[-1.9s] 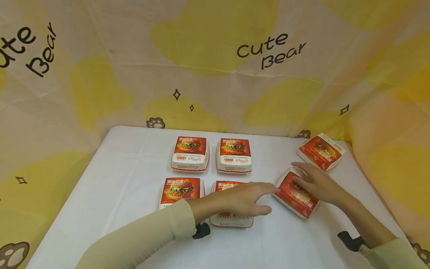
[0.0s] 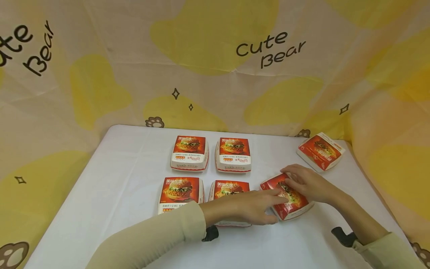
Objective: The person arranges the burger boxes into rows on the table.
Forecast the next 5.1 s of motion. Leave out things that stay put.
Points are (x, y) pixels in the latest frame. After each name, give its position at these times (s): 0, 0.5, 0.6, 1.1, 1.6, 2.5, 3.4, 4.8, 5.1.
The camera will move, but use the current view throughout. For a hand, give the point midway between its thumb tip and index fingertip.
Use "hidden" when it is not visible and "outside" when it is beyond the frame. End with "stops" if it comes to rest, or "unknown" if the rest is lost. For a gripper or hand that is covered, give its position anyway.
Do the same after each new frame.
left hand: (282, 213) (282, 221) (280, 221) (275, 215) (280, 217) (275, 209) (275, 215) (278, 167) (276, 161)
right hand: (280, 178) (281, 179) (281, 180) (282, 178) (283, 178) (286, 182) (285, 187) (317, 146) (321, 146)

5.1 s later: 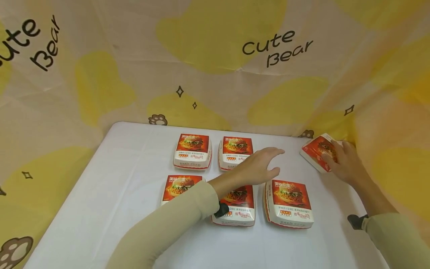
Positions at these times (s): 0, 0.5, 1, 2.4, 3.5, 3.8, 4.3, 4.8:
red and white burger box: (323, 153) (322, 153) (318, 154) (294, 158) (286, 160) (284, 158) (283, 156) (281, 156)
left hand: (281, 161) (280, 159) (278, 160) (282, 162) (283, 169) (283, 169) (289, 173) (286, 173)
right hand: (326, 147) (324, 149) (321, 151) (301, 152) (290, 155) stops

